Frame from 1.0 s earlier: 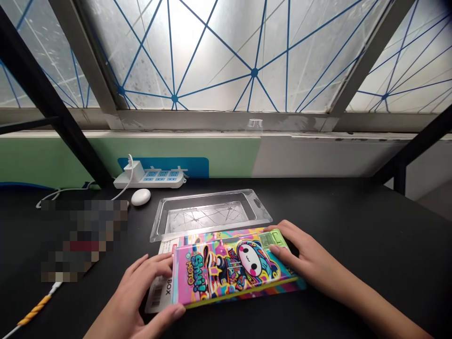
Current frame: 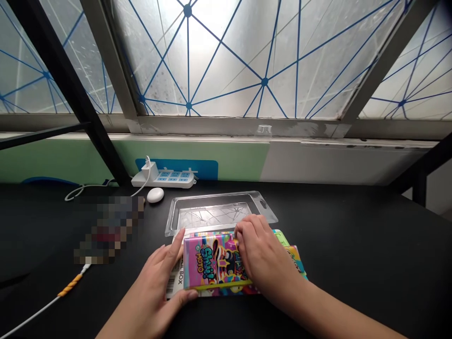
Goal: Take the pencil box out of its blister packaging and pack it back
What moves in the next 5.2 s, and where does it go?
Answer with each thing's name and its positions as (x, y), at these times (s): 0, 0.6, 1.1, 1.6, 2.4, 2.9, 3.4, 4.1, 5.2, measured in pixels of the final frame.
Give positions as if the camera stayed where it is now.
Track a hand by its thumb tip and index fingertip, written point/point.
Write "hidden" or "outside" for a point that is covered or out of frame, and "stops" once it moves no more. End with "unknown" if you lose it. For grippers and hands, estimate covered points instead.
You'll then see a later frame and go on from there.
colorful green-sided pencil box: (233, 261) (238, 263) (237, 258) (226, 228) (219, 207) (219, 207) (219, 207) (217, 221) (232, 230)
clear plastic blister tray: (220, 212) (220, 212) (220, 212) (220, 212) (225, 210) (218, 207) (215, 208) (217, 222) (226, 231)
printed cardboard backing card: (230, 266) (230, 266) (230, 266) (230, 266) (224, 266) (237, 267) (241, 270) (311, 235) (306, 243)
left hand: (188, 280)/(186, 233) (187, 281)/(189, 239) (179, 280)/(181, 241) (186, 250)/(178, 212) (219, 216)/(215, 197) (216, 208)/(212, 193) (212, 211)/(211, 196) (213, 221)/(216, 203) (231, 226)/(233, 213)
right hand: (243, 234)/(235, 239) (298, 335)/(273, 259) (288, 258)/(279, 231) (271, 243)/(269, 215) (235, 262)/(227, 247) (231, 256)/(235, 240) (244, 237)/(252, 237) (271, 209)/(273, 214) (266, 212)/(273, 221)

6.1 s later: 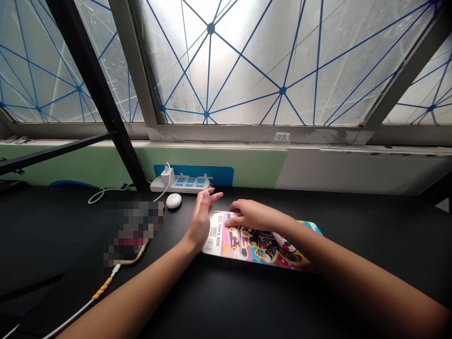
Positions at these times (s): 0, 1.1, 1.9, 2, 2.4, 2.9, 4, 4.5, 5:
printed cardboard backing card: (261, 241) (270, 241) (251, 245) (252, 247) (254, 248) (253, 201) (256, 231) (255, 228) (252, 224)
left hand: (205, 191)/(214, 190) (220, 207)/(215, 199) (237, 239)/(237, 215) (236, 244)/(239, 214) (237, 248)/(239, 212) (235, 218)/(225, 187) (243, 255)/(241, 231) (243, 256)/(238, 209) (233, 247)/(231, 206)
right hand: (227, 224)/(232, 217) (284, 224)/(291, 226) (277, 244)/(273, 241) (276, 247)/(266, 235) (274, 242)/(269, 215) (273, 237)/(273, 204) (273, 257)/(261, 227) (260, 258)/(250, 224) (230, 258)/(223, 217)

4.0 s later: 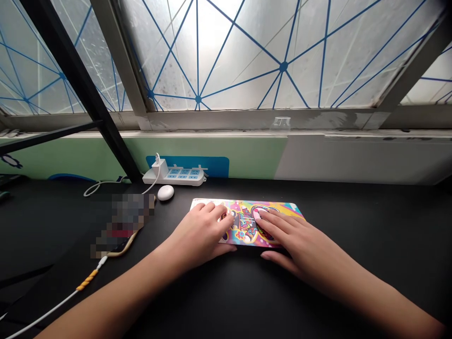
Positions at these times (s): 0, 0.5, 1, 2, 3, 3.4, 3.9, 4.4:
clear plastic blister tray: hidden hidden hidden hidden (192, 206) (190, 204) (190, 203) (217, 209)
printed cardboard backing card: (247, 223) (248, 220) (245, 215) (266, 220) (294, 225) (290, 223) (293, 224) (304, 217)
left hand: (232, 247)/(232, 223) (231, 249)/(230, 200) (222, 240)/(222, 197) (225, 243)/(226, 203) (232, 241)/(231, 200) (231, 240)/(230, 200) (230, 239)/(228, 200) (216, 231)/(216, 195)
right hand: (264, 250)/(253, 219) (251, 251)/(242, 216) (220, 250)/(214, 208) (267, 245)/(254, 216) (247, 251)/(237, 216) (263, 254)/(250, 220) (240, 255)/(227, 223) (268, 228)/(248, 218)

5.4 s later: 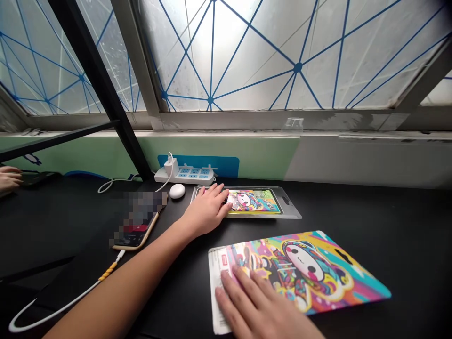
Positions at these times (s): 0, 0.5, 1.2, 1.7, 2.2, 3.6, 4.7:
colorful green-sided pencil box: (244, 202) (244, 202) (244, 202) (244, 202) (244, 204) (276, 271) (284, 275)
printed cardboard backing card: (293, 275) (265, 248) (261, 246) (248, 223) stops
left hand: (231, 203)/(230, 191) (234, 205)/(233, 194) (235, 206)/(234, 195) (234, 205)/(234, 194) (233, 206)/(230, 183) (202, 279)/(217, 239) (211, 287)/(210, 219)
right hand: (238, 306)/(218, 285) (207, 266)/(195, 244) (206, 272)/(196, 249) (232, 222)/(237, 225) (260, 213)/(261, 196) (318, 304)/(313, 257) (328, 232)/(319, 250)

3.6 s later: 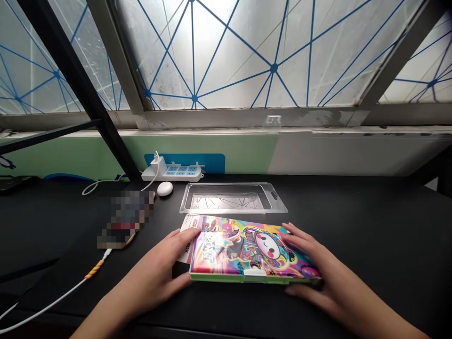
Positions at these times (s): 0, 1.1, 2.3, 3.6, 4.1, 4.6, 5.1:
colorful green-sided pencil box: (251, 252) (256, 253) (251, 255) (224, 240) (239, 243) (239, 237) (233, 177)
left hand: (188, 268)/(201, 230) (196, 274)/(194, 212) (204, 248)/(208, 233) (182, 251)/(197, 219) (196, 251)/(192, 214) (198, 266)/(186, 209) (211, 190)/(192, 159)
right hand: (290, 278)/(285, 239) (296, 215)/(291, 233) (295, 247)/(298, 261) (240, 238)/(234, 237) (292, 295)/(282, 227) (283, 254)/(279, 219) (265, 196)/(270, 176)

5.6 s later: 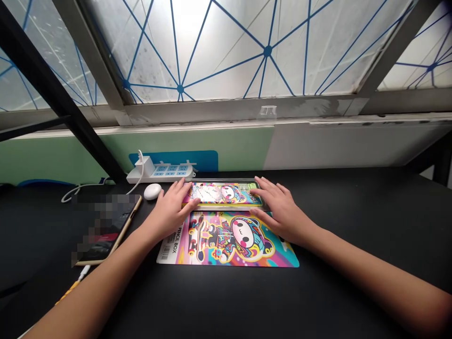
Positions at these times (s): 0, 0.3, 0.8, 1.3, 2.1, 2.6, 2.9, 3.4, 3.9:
colorful green-sided pencil box: (225, 194) (212, 194) (212, 194) (212, 194) (209, 223) stops
clear plastic blister tray: (227, 195) (227, 195) (214, 195) (212, 195) (208, 223) stops
printed cardboard backing card: (227, 239) (225, 239) (238, 253) (243, 268) (283, 241) (299, 227) (302, 226) (295, 229) (306, 226)
left hand: (199, 198)/(192, 182) (210, 210)/(209, 183) (200, 196)/(201, 192) (203, 197)/(205, 189) (209, 213)/(201, 209) (211, 218)/(212, 205) (210, 221)/(215, 206) stops
right hand: (252, 208)/(249, 193) (241, 266)/(230, 233) (240, 262)/(238, 243) (240, 236)/(251, 233) (257, 214)/(263, 216) (274, 207)/(279, 210) (277, 208)/(284, 210) (271, 207)/(281, 210) (278, 205)/(289, 208)

